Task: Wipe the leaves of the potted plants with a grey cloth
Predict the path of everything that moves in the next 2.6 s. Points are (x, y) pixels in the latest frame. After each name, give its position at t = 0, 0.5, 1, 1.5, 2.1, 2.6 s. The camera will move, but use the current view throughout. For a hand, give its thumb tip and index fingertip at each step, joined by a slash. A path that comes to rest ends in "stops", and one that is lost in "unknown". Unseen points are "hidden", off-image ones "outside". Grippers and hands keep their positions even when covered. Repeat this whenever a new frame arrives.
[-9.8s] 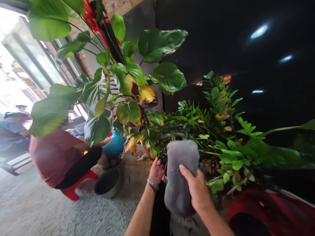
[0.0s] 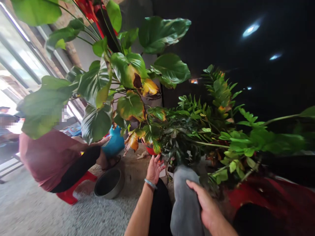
grey cloth: (186, 203) (180, 186) (175, 171) (175, 168) (182, 179) (179, 192)
left hand: (153, 155)/(160, 153) (154, 155)/(160, 153) (153, 153)/(162, 154) (155, 154)/(163, 154) (178, 179)/(177, 174) (178, 184)/(177, 179)

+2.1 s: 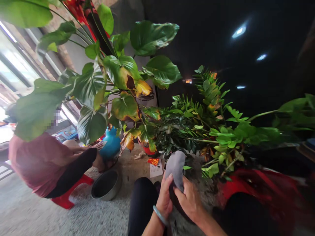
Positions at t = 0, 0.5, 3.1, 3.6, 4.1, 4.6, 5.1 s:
grey cloth: (176, 174) (173, 187) (143, 146) (150, 164) (147, 173) (158, 179) (171, 163)
left hand: (171, 175)/(171, 171) (172, 180)/(171, 175) (146, 132)/(145, 128) (155, 148)/(155, 144) (156, 159)/(156, 155) (169, 169)/(169, 162) (182, 146)/(180, 142)
right hand: (174, 187)/(169, 178) (194, 153)/(197, 149) (192, 158)/(192, 153) (193, 160)/(193, 154) (190, 161)/(187, 154) (194, 155)/(190, 158) (197, 152)/(191, 157)

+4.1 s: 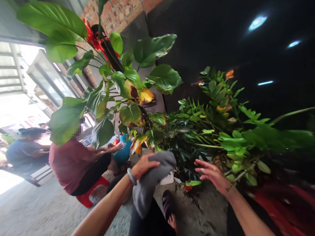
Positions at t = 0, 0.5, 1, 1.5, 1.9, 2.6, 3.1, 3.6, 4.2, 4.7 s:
grey cloth: (152, 178) (161, 186) (175, 169) (173, 182) (182, 158) (168, 179) (169, 190) (170, 195) (173, 184) (171, 193)
left hand: (161, 165)/(161, 160) (173, 176)/(174, 168) (186, 151)/(186, 148) (187, 168)/(186, 164) (186, 149)/(184, 146) (181, 169)/(180, 165) (183, 178)/(183, 175) (182, 186)/(184, 179) (184, 171)/(187, 164) (180, 184)/(183, 175)
right hand: (199, 168)/(196, 161) (203, 162)/(199, 165) (207, 159)/(200, 164) (209, 155)/(201, 161) (206, 156)/(201, 160) (209, 157)/(204, 158) (209, 160)/(203, 158) (206, 159)/(201, 160) (208, 159)/(203, 159) (206, 161)/(200, 161)

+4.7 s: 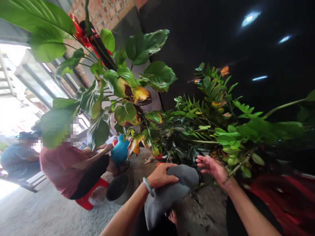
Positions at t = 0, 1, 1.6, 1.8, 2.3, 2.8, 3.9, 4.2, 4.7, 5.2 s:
grey cloth: (170, 190) (163, 163) (163, 171) (154, 190) (166, 189) (177, 173) (171, 194) (181, 145) (173, 147) (183, 194)
left hand: (178, 180)/(181, 171) (164, 154)/(162, 151) (165, 159)/(163, 157) (160, 173)/(160, 169) (170, 173)/(172, 169) (182, 157)/(181, 155) (185, 179)/(184, 173) (178, 137)/(176, 133) (172, 139)/(170, 135) (175, 174)/(175, 173)
right hand: (203, 156)/(198, 157) (201, 159)/(197, 156) (201, 158)/(197, 156) (205, 158)/(200, 155) (204, 158)/(199, 156) (206, 156)/(200, 154) (206, 154)/(202, 154) (206, 155)/(201, 153) (206, 155)/(201, 154) (208, 156)/(204, 154)

